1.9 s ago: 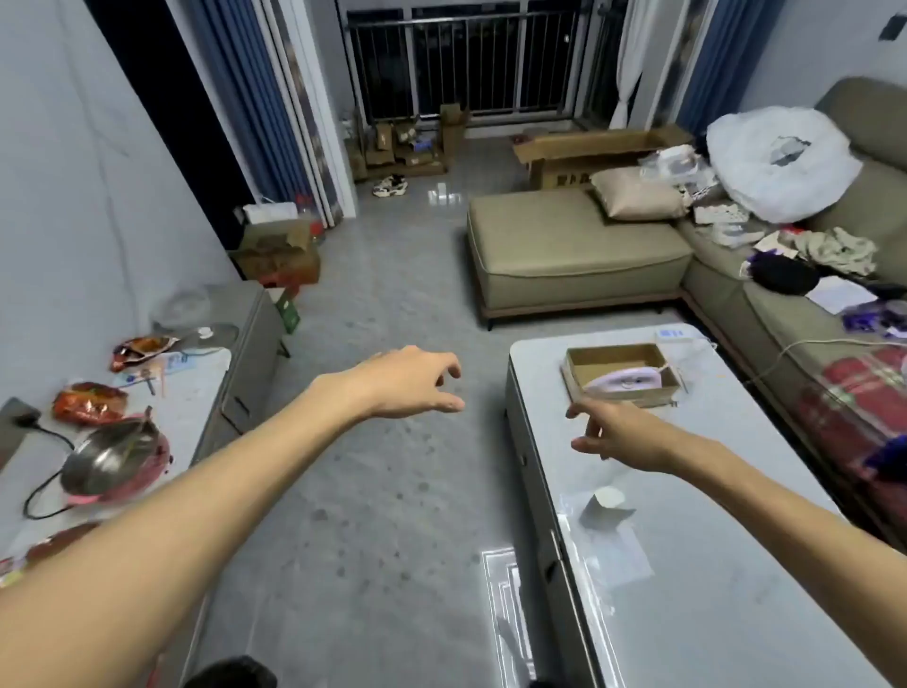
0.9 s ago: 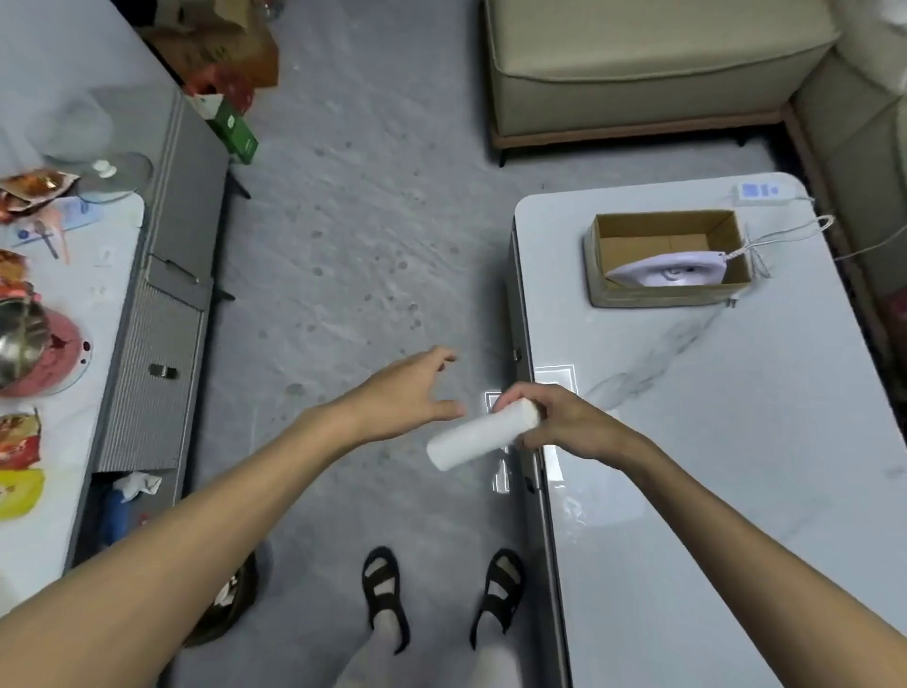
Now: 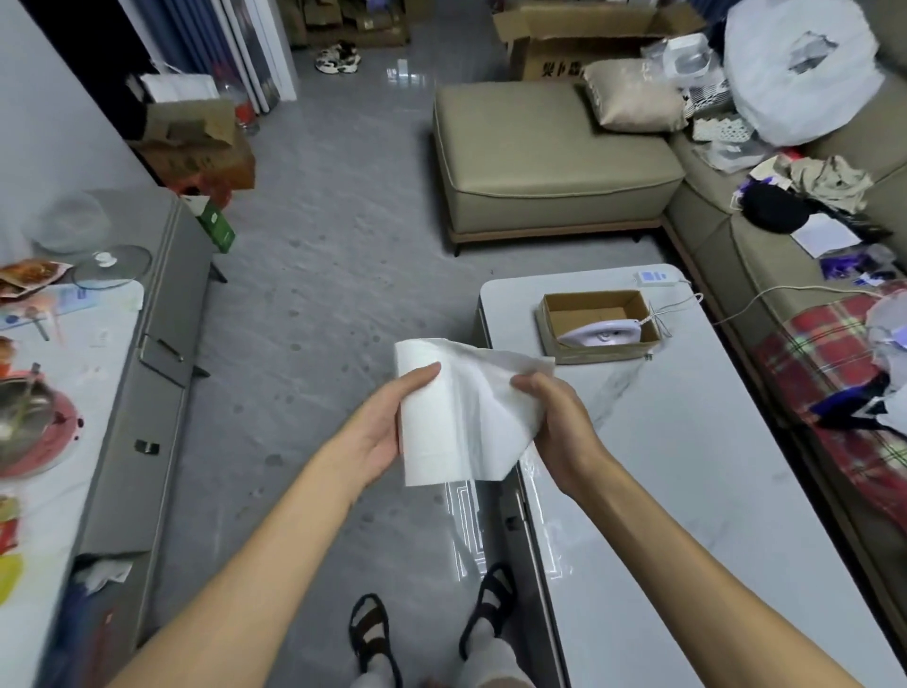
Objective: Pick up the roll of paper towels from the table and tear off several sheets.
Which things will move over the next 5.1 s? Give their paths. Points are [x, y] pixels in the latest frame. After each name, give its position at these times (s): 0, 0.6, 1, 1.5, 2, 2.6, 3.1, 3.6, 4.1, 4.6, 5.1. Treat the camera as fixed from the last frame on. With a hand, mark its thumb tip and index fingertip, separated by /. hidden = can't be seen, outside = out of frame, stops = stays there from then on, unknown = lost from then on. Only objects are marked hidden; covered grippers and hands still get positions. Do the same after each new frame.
white paper towel roll: [431, 411] [429, 372] [445, 370] [403, 358] [443, 343] [430, 353] [380, 357] [378, 329] [393, 333] [363, 292] [338, 297]
length of white paper towel sheets: hidden hidden hidden hidden hidden hidden hidden hidden hidden [477, 441] [511, 388]
left hand: [438, 367]/[453, 374] [439, 345]/[457, 349] [448, 337]/[472, 338] [418, 325]/[444, 329] [452, 330]/[473, 336] [447, 326]/[463, 329] [396, 329]/[421, 336] [387, 308]/[415, 312] [436, 317]/[445, 303] [399, 264]/[376, 274] [372, 269]/[365, 291]
right hand: [516, 380]/[505, 380] [560, 340]/[554, 333] [471, 334]/[472, 292] [511, 334]/[527, 345] [547, 357]/[521, 334] [493, 360]/[472, 332] [472, 341]/[480, 344] [523, 349]/[502, 326] [494, 364]/[474, 342] [451, 365]/[469, 369] [528, 355]/[533, 377]

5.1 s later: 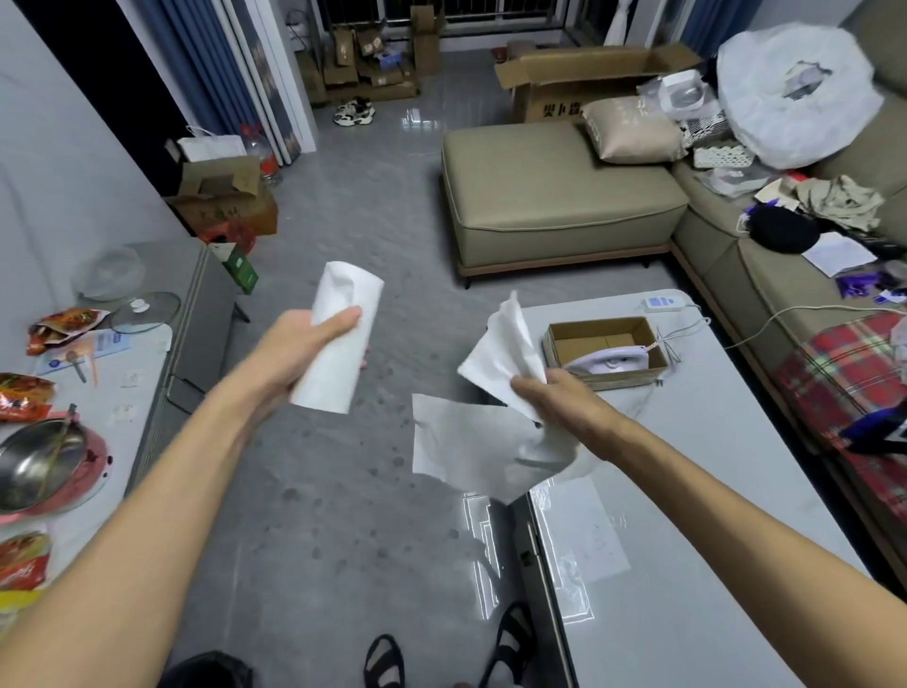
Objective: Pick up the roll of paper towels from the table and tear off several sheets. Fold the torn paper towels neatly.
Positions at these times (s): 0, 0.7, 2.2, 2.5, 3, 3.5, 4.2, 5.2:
white paper towel roll: [337, 338] [453, 396] [586, 453] stops
length of white paper towel sheets: [499, 418] [507, 415] [524, 401] [519, 394] [454, 397] [397, 442] [388, 399] [390, 372]
left hand: [361, 313]/[358, 332] [495, 380]/[485, 396] [497, 384]/[502, 375] [486, 370]/[490, 361] [401, 355]/[417, 368] [367, 388]/[337, 357] [340, 371]/[338, 351] [330, 323]/[330, 324]
right hand: [514, 386]/[520, 407] [529, 329]/[540, 316] [590, 447]/[597, 430] [552, 388]/[536, 419] [482, 357]/[466, 362] [455, 387]/[458, 355] [433, 360]/[433, 345] [440, 327]/[449, 323]

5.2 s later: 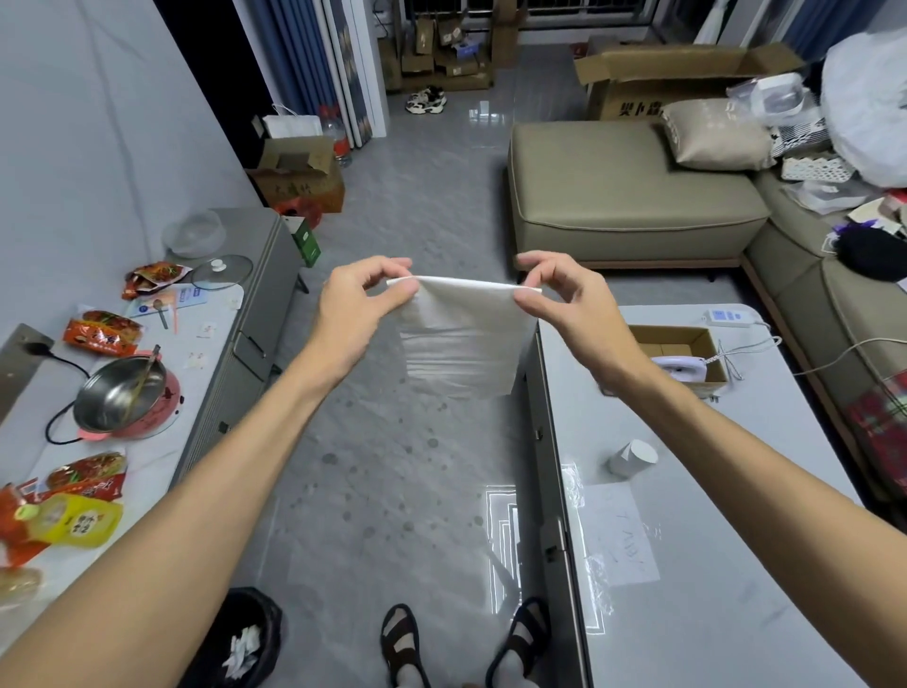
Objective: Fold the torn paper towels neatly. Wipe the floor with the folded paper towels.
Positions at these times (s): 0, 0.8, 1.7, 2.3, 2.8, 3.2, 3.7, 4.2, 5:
length of white paper towel sheets: [463, 335] [439, 404] [384, 376] [391, 332] [310, 299] [308, 283] [409, 204] [422, 158] [445, 219]
left hand: [414, 282]/[414, 284] [407, 363]/[413, 366] [340, 370]/[339, 345] [350, 300]/[360, 305] [277, 283]/[280, 283] [280, 271]/[281, 260] [377, 172]/[372, 174] [384, 128]/[383, 132] [415, 244]/[413, 242]
right hand: [516, 297]/[526, 295] [475, 364]/[474, 358] [412, 376]/[413, 345] [416, 293]/[405, 304] [328, 303]/[329, 301] [324, 276]/[325, 285] [419, 192]/[418, 190] [429, 154]/[429, 151] [443, 230]/[441, 224]

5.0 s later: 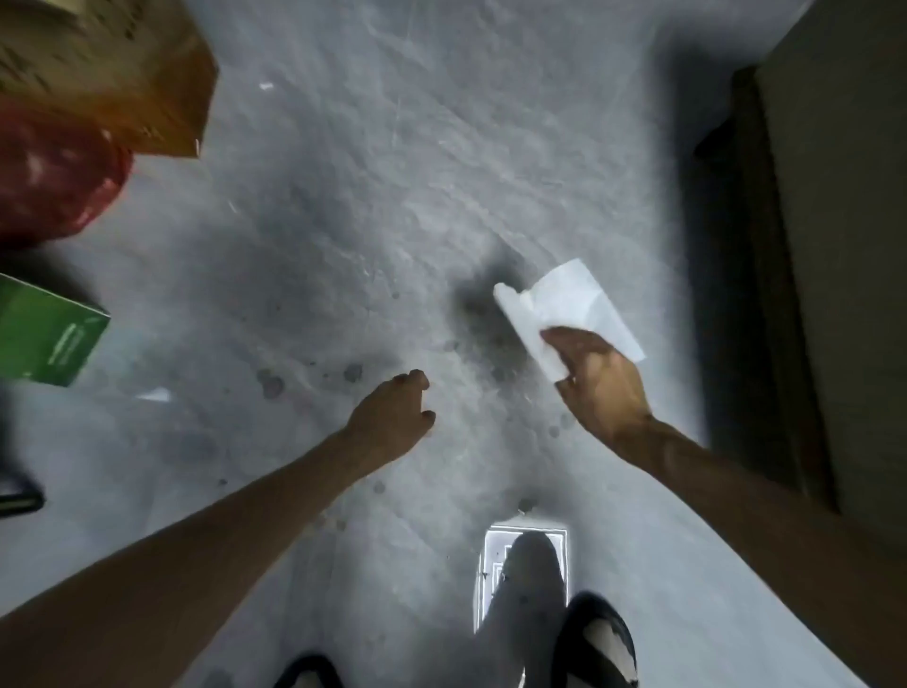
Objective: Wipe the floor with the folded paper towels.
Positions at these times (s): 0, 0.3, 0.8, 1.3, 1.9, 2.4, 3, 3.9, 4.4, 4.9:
length of white paper towel sheets: [567, 321] [512, 381] [513, 379] [635, 370] [534, 320] [531, 422] [448, 414] [382, 340] [328, 405] [343, 294]
left hand: [430, 412]/[424, 387] [434, 391]/[432, 361] [441, 395]/[435, 369] [445, 395]/[443, 376] [423, 395]/[417, 359] [436, 403]/[422, 378] [387, 412]/[386, 404] [279, 421]/[285, 419] [233, 441]/[227, 431] [191, 443]/[175, 438]
right hand: [553, 370]/[545, 337] [492, 378]/[506, 352] [492, 375]/[497, 368] [620, 349]/[628, 344] [540, 319]/[540, 305] [505, 422]/[505, 416] [431, 422]/[431, 408] [368, 342]/[374, 339] [315, 421]/[324, 389] [315, 285]/[324, 275]

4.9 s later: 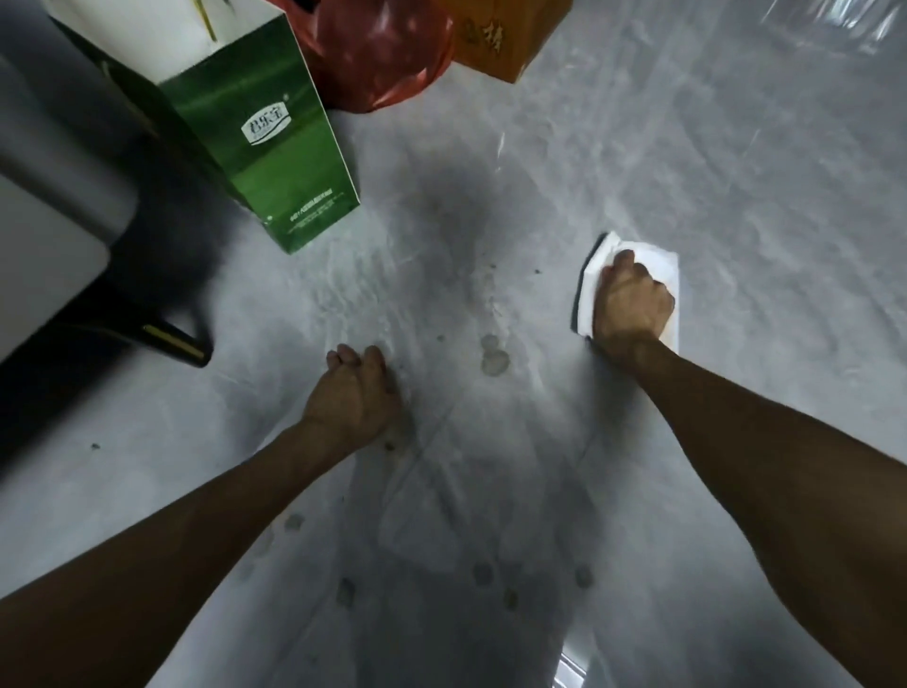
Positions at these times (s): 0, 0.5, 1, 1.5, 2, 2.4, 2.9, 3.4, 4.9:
length of white paper towel sheets: [628, 295] [555, 241] [589, 364] [351, 415] [392, 408] [527, 405] [376, 394] [281, 431] outside
left hand: [382, 383]/[365, 367] [385, 392]/[374, 372] [368, 405]/[364, 384] [280, 440]/[271, 424] [289, 431]/[302, 454] [241, 460]/[252, 445] [103, 595]/[96, 567] [100, 592]/[98, 572] outside/[602, 606]
right hand: [603, 268]/[613, 262] [537, 213]/[539, 216] [566, 354]/[554, 332] [341, 407]/[319, 400] [398, 410]/[372, 383] [484, 392]/[486, 360] [351, 378]/[337, 343] [281, 415]/[257, 393] outside

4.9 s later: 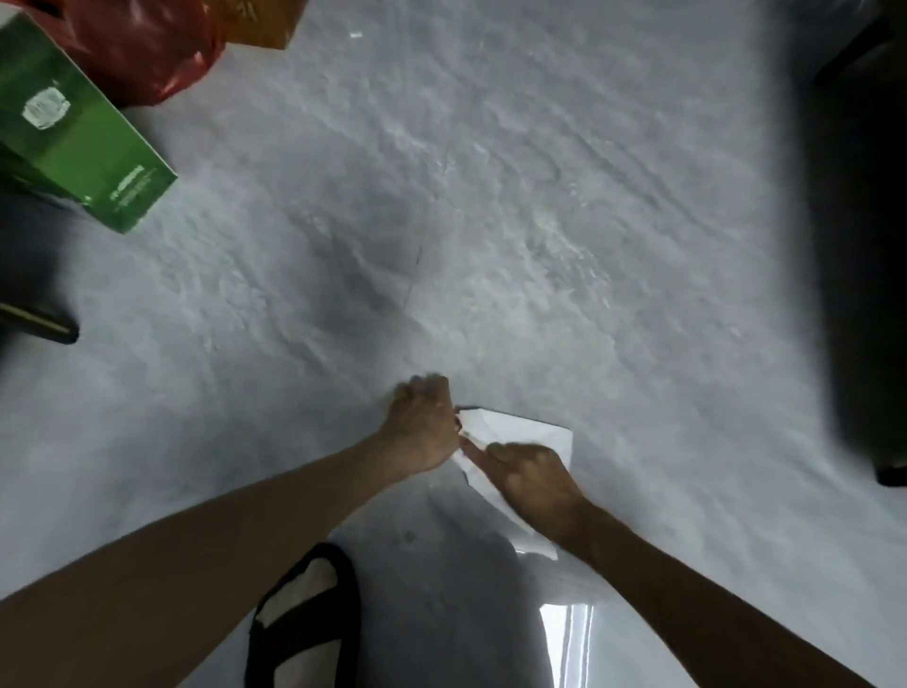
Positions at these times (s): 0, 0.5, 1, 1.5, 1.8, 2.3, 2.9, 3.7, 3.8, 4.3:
length of white paper towel sheets: [516, 465] [565, 450] [656, 453] [808, 661] [539, 632] [494, 565] [390, 541] [72, 669] [161, 535] [61, 683]
left hand: [452, 428]/[436, 377] [501, 459]/[456, 373] [497, 460]/[460, 374] [482, 474]/[458, 411] [449, 524]/[467, 477] [365, 500]/[395, 462] [150, 551]/[161, 505] outside outside outside
right hand: [503, 469]/[478, 430] [560, 452]/[549, 420] [635, 427]/[655, 398] [760, 607]/[783, 590] [539, 644]/[505, 602] [449, 579]/[450, 532] [342, 539]/[351, 491] [78, 663]/[37, 663] [136, 553]/[111, 537] [67, 671]/[38, 668]

